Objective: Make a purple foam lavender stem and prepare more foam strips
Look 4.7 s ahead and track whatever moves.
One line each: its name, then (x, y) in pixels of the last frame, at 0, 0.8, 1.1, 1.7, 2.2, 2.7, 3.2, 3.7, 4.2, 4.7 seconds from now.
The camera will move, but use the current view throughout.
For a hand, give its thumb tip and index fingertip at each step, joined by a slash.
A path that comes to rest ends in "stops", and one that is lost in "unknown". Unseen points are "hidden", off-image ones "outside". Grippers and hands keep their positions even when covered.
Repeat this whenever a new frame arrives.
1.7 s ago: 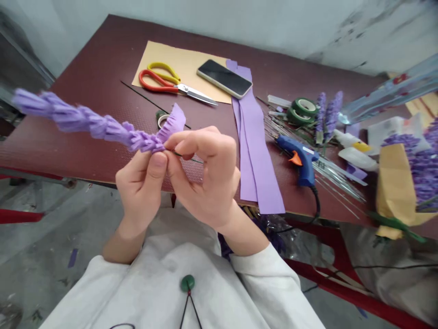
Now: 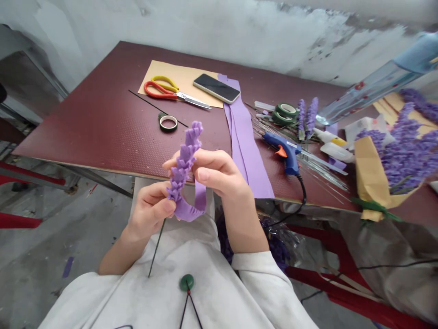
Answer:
purple foam lavender stem: (182, 170) (185, 168) (183, 156) (187, 164) (196, 171) (199, 176) (202, 176) (202, 174) (199, 172) (195, 165)
left hand: (173, 201)/(174, 205) (176, 199)/(175, 204) (176, 185)/(175, 189) (180, 191)/(179, 195) (182, 196)/(182, 198) (185, 200)/(182, 204) (185, 197)/(185, 202) (186, 196)/(184, 202) (187, 196)/(181, 202) (187, 189)/(191, 194)
right hand: (189, 184)/(170, 176) (191, 169)/(177, 159) (187, 158)/(175, 157) (187, 172)/(175, 166) (190, 184)/(181, 177) (208, 168)/(191, 167) (208, 159)/(208, 160) (231, 153)/(211, 148) (201, 181)/(192, 161) (186, 183)/(188, 179)

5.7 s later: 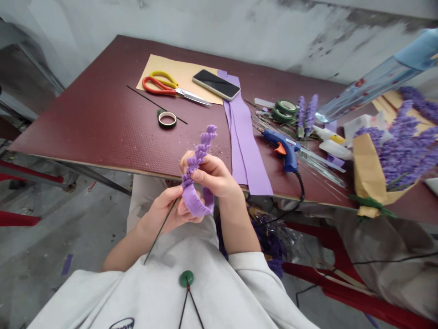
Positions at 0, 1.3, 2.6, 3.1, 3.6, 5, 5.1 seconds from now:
purple foam lavender stem: (194, 163) (195, 164) (194, 158) (200, 160) (208, 166) (201, 160) (202, 160)
left hand: (184, 186)/(175, 211) (189, 191)/(185, 201) (183, 185)/(192, 196) (191, 182)/(190, 192) (191, 189)/(194, 203) (193, 186)/(193, 193) (193, 187)/(192, 194)
right hand: (190, 175)/(186, 171) (191, 186)/(184, 183) (187, 180)/(185, 175) (182, 176)/(188, 176) (195, 184)/(190, 183) (194, 186)/(189, 175) (189, 191)/(190, 178)

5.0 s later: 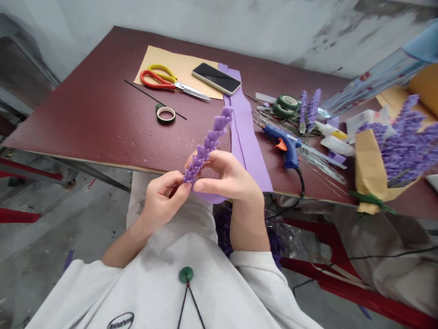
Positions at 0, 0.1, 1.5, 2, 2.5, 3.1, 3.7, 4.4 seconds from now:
left hand: (192, 183)/(192, 190) (192, 184)/(191, 190) (187, 179)/(189, 193) (191, 183)/(179, 202) (188, 183)/(193, 192) (197, 187)/(189, 199) (187, 182)/(194, 187) (193, 183)/(189, 194)
right hand: (193, 183)/(187, 172) (187, 188)/(189, 174) (190, 176)/(187, 172) (190, 181)/(182, 180) (187, 177)/(188, 174) (196, 178)/(187, 176) (192, 171)/(191, 171) (182, 178)/(190, 175)

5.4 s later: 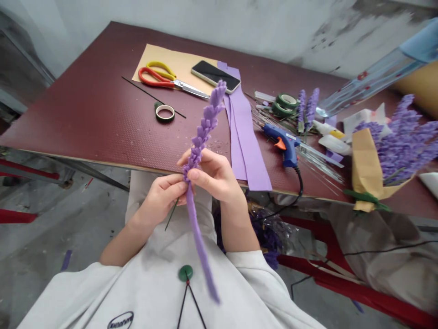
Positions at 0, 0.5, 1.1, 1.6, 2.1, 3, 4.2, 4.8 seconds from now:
purple foam lavender stem: (198, 146) (203, 147) (201, 147) (208, 147) (203, 149) (205, 149) (206, 150) (210, 149)
left hand: (189, 182)/(190, 194) (195, 186)/(197, 199) (196, 182)/(196, 192) (193, 183)/(196, 192) (194, 189)/(189, 197) (193, 185)/(193, 204) (193, 196)/(190, 214) (196, 194)/(194, 205)
right hand: (184, 175)/(182, 169) (191, 179)/(192, 179) (195, 179)/(183, 175) (191, 179)/(193, 176) (198, 179)/(187, 179) (197, 179)/(191, 178) (199, 181)/(185, 184) (185, 200)/(184, 184)

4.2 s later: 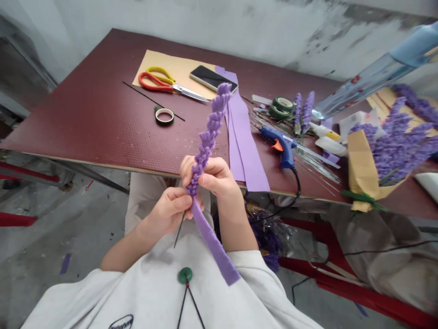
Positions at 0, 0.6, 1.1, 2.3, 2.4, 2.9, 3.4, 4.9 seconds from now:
purple foam lavender stem: (204, 153) (208, 151) (209, 152) (196, 149) (195, 149) (205, 142) (199, 138) (208, 150)
left hand: (192, 197)/(190, 215) (195, 195)/(193, 206) (193, 194)/(191, 211) (187, 195)/(187, 214) (190, 196)/(190, 211) (186, 183)/(186, 179) (185, 179)/(188, 188) (191, 194)/(190, 208)
right hand: (198, 182)/(184, 185) (184, 201)/(183, 186) (196, 200)/(190, 193) (191, 184)/(183, 185) (191, 185)/(182, 182) (181, 172)/(199, 179) (179, 168)/(194, 176) (194, 182)/(189, 183)

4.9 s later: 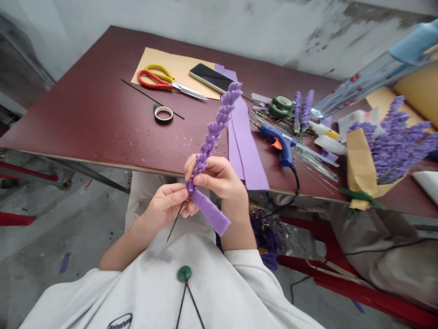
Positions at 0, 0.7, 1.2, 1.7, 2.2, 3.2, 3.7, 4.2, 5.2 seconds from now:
purple foam lavender stem: (207, 148) (207, 149) (198, 154) (200, 149) (205, 145) (203, 141) (209, 139) (200, 135) (204, 145)
left hand: (191, 192)/(189, 206) (194, 191)/(194, 199) (189, 194)/(190, 214) (187, 200)/(185, 222) (191, 194)/(195, 199) (189, 191)/(189, 182) (183, 188)/(178, 183) (179, 188)/(184, 189) (173, 185)/(173, 185)
right hand: (193, 180)/(189, 181) (188, 189)/(191, 180) (192, 186)/(187, 187) (197, 209)/(182, 185) (191, 186)/(186, 185) (185, 174)/(190, 179) (186, 169)/(192, 176) (182, 168)/(186, 173) (180, 175)/(183, 181)

